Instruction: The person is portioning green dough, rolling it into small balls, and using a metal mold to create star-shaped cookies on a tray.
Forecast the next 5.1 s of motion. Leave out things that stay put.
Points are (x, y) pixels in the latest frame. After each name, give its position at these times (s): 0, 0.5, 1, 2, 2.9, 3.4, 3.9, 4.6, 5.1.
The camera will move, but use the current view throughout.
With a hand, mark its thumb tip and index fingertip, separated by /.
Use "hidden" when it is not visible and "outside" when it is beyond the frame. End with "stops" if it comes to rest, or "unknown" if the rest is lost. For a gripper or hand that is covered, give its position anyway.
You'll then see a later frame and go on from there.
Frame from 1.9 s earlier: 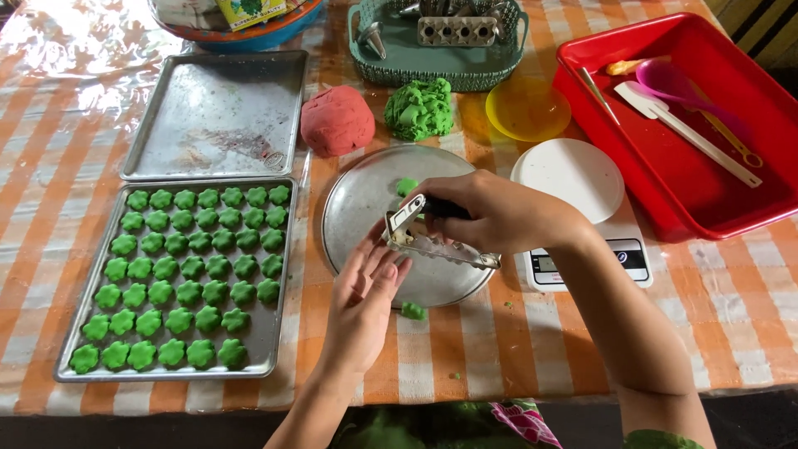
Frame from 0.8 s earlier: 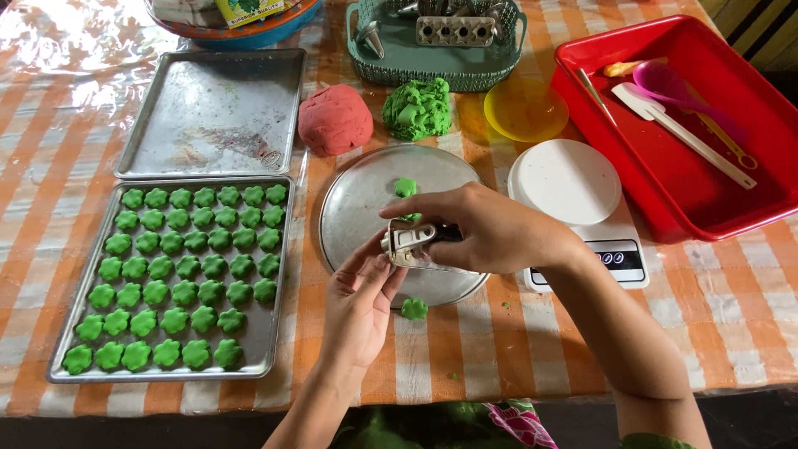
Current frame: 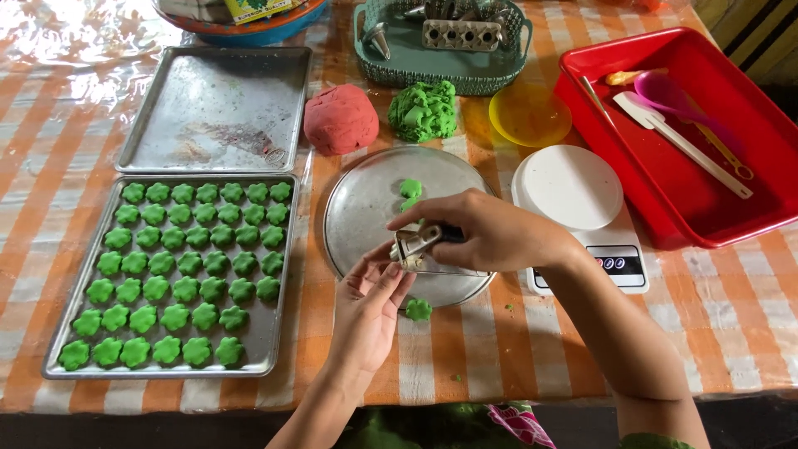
metal cookie mold with black handle: (426, 246) (427, 251) (430, 255) (440, 40) (457, 61) stops
green flower-shaped cookie: (410, 188) (410, 188) (410, 188) (410, 188) (410, 188) (410, 188) (410, 188) (412, 197) (383, 208)
green flower-shaped cookie: hidden hidden hidden (388, 263) (414, 271) (457, 242) (464, 249) stops
left hand: (397, 269)/(394, 245) (402, 271)/(399, 244) (404, 280)/(402, 255) (388, 273)/(391, 249) (417, 283)/(410, 267) (396, 290)/(393, 244) (408, 189)/(424, 182) (413, 187)/(418, 191) (375, 207)/(386, 197)
right hand: (430, 251)/(389, 229) (420, 264)/(390, 243) (434, 260)/(391, 239) (471, 41)/(432, 21) (457, 285)/(449, 261) (462, 261)/(457, 252) (454, 287)/(453, 285) (446, 300)/(445, 295) (447, 295)/(441, 291)

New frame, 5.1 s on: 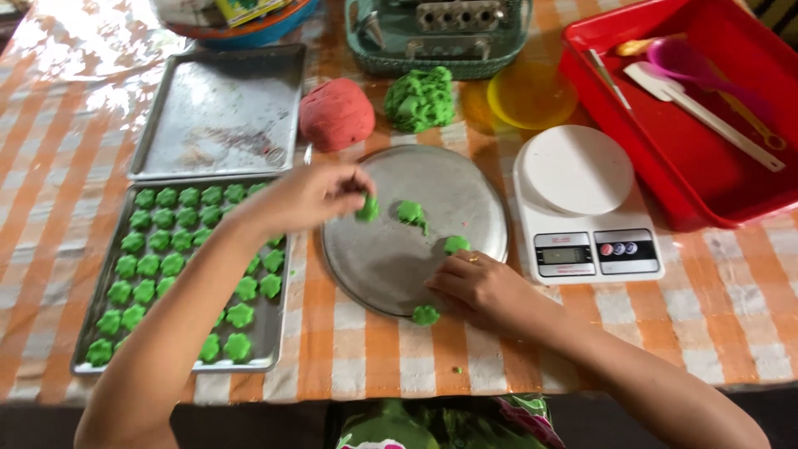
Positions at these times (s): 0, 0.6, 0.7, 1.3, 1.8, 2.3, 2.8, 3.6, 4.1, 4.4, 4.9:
green flower-shaped cookie: (367, 208) (266, 317) (269, 315) hidden hidden (266, 316) stops
green flower-shaped cookie: (409, 212) (409, 212) (409, 212) (409, 212) (417, 219) (408, 207) (406, 230) (440, 246) (321, 302) (258, 347) (262, 342)
green flower-shaped cookie: (425, 314) (425, 314) (425, 314) (425, 314) (425, 314) (422, 318) (437, 262) stops
small green dough scrap: (424, 227) (424, 227) (424, 227) (424, 227) (424, 227) (420, 223) (412, 246) (415, 229) (417, 220) stops
left hand: (360, 207)/(372, 196) (256, 315)/(269, 309) (259, 314)/(272, 306) (371, 235)/(386, 220) (402, 227)/(414, 209) (411, 212)/(414, 203) (405, 233)/(414, 217) (436, 253)/(441, 235) (316, 310)/(331, 288) (248, 355)/(259, 332) (253, 339)/(250, 327)
right hand: (437, 292)/(432, 289) (442, 292)/(433, 287) (444, 292)/(433, 289) (438, 294)/(430, 288) (437, 296)/(431, 289) (429, 323)/(421, 312) (437, 272)/(426, 232) (450, 257)/(450, 262) (467, 238)/(457, 237) (461, 252)/(453, 250) (449, 267)/(438, 250)

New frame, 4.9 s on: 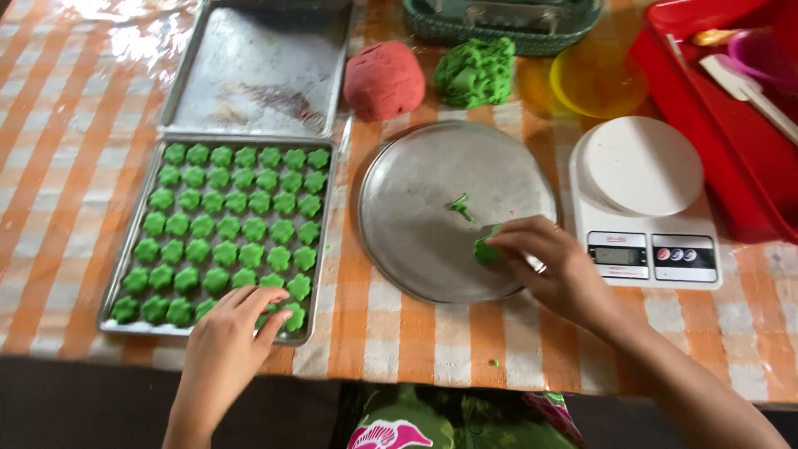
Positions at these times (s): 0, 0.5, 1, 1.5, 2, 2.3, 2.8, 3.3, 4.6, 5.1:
green flower-shaped cookie: (299, 287) (299, 287) (299, 287) (299, 287) (299, 287) (299, 287) (299, 287) (299, 287) (280, 202) (306, 152)
green flower-shaped cookie: (293, 317) (290, 322) (290, 322) (290, 322) (290, 322) (290, 322) (290, 322) (290, 322) (277, 228) (300, 173)
green flower-shaped cookie: (495, 233) (497, 221) (462, 201) hidden hidden hidden hidden hidden hidden hidden
green flower-shaped cookie: (485, 251) (495, 226) hidden hidden hidden hidden hidden hidden hidden hidden
empty stained baking tray: (259, 67) (259, 67) (259, 67) (259, 67) (259, 67) (259, 67) (244, 66) (166, 15) outside (488, 39)
baking tray of green cookies: (223, 233) (223, 233) (223, 233) (223, 233) (223, 233) (223, 233) (223, 233) (220, 244) (204, 164) (247, 108)
left hand: (286, 314)/(284, 302) (415, 305)/(421, 290) (406, 304)/(417, 289) (392, 311)/(407, 293) (225, 351)/(178, 284) (256, 358)/(187, 292) (252, 353)/(182, 291) (244, 346)/(189, 275) (143, 232)/(82, 184) (200, 182)/(131, 111)
right hand: (499, 260)/(490, 242) (507, 243)/(491, 237) (470, 213)/(450, 203) (463, 85)/(455, 73) (372, 129)/(324, 116) (342, 135)/(318, 130) (337, 130)/(324, 131) (260, 39)/(240, 44) (648, 21)/(637, 20) unknown

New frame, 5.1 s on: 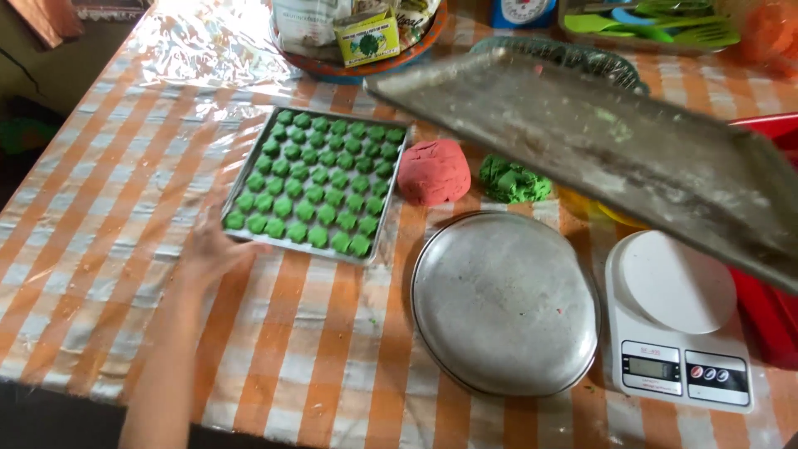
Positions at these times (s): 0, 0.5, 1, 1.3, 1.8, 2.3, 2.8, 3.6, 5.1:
green flower-shaped cookie: (368, 226) (387, 181) stops
green flower-shaped cookie: (360, 246) (383, 197) stops
large lump of green dough: (514, 178) (514, 178) (514, 178) (514, 178) (514, 178) (514, 178) (536, 158) (527, 147) (623, 203)
empty stained baking tray: (555, 166) (577, 200) (325, 334) (292, 304) (297, 305) (293, 289) stops
baking tray of green cookies: (319, 182) (332, 143) stops
left hand: (273, 248)/(224, 182) (299, 209)/(242, 159) (228, 279)/(247, 255) (213, 278)/(211, 240) (213, 276)/(221, 239) (555, 226)/(549, 165) (545, 174)/(552, 150) (527, 143)/(526, 122) (728, 256)/(643, 163)

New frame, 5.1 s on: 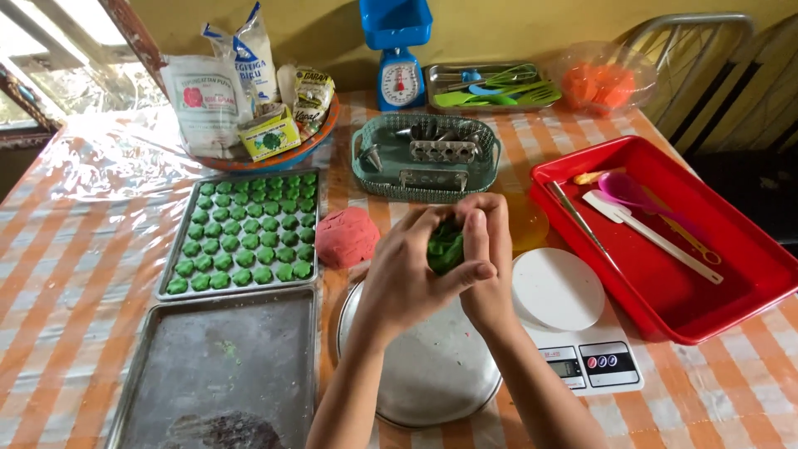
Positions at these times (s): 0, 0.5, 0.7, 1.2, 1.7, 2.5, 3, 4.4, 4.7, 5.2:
large lump of green dough: (446, 246) (417, 261) (409, 235) (444, 270) (439, 284) (452, 252) (441, 252) (457, 253) (463, 274) (489, 286)
left hand: (502, 272)/(461, 213) (385, 212)/(403, 211) (339, 195)/(366, 189) (434, 211)/(449, 238) (386, 206)/(404, 184) (473, 243)/(463, 206) (422, 222)/(436, 195) (449, 233)/(455, 186) (498, 256)/(486, 200) (533, 311)/(522, 277)
right hand: (487, 225)/(459, 208) (502, 232)/(461, 181) (481, 256)/(446, 195) (485, 204)/(461, 225) (474, 228)/(437, 254) (533, 227)/(506, 168) (497, 288)/(462, 248) (508, 234)/(464, 225) (483, 235)/(478, 265) (574, 221)/(557, 146)

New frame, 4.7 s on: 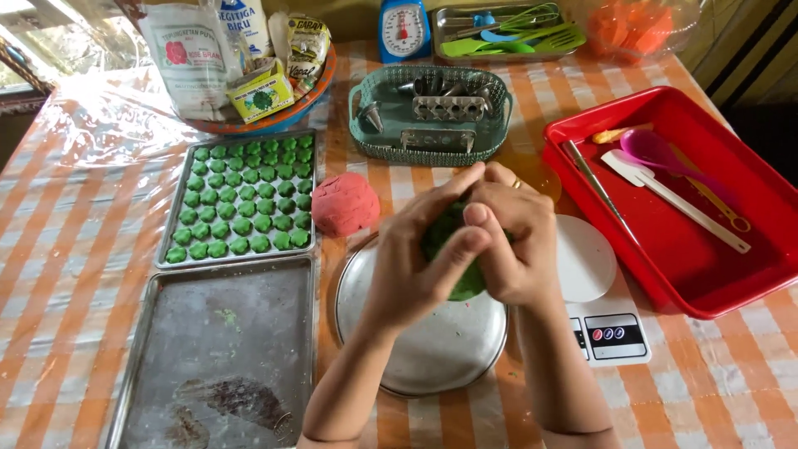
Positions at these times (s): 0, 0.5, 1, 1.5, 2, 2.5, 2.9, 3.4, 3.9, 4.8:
large lump of green dough: (456, 249) (484, 265) (424, 257) (443, 266) (455, 244) (409, 288) (431, 277) (480, 261) (444, 311) (453, 279)
left hand: (490, 233)/(481, 167) (528, 295)/(519, 255) (362, 193)/(383, 141) (353, 189)/(427, 147) (499, 260)/(480, 184) (367, 351)/(355, 139) (455, 264)/(453, 158) (518, 240)/(513, 224) (474, 308)/(477, 322) (478, 254)/(463, 246)
right hand: (475, 208)/(472, 240) (580, 195)/(569, 99) (484, 209)/(397, 198) (482, 199)/(455, 226) (566, 232)/(520, 204) (457, 283)/(398, 202) (460, 195)/(455, 248) (621, 216)/(593, 216) (755, 286)/(725, 285) (753, 306)/(687, 296)

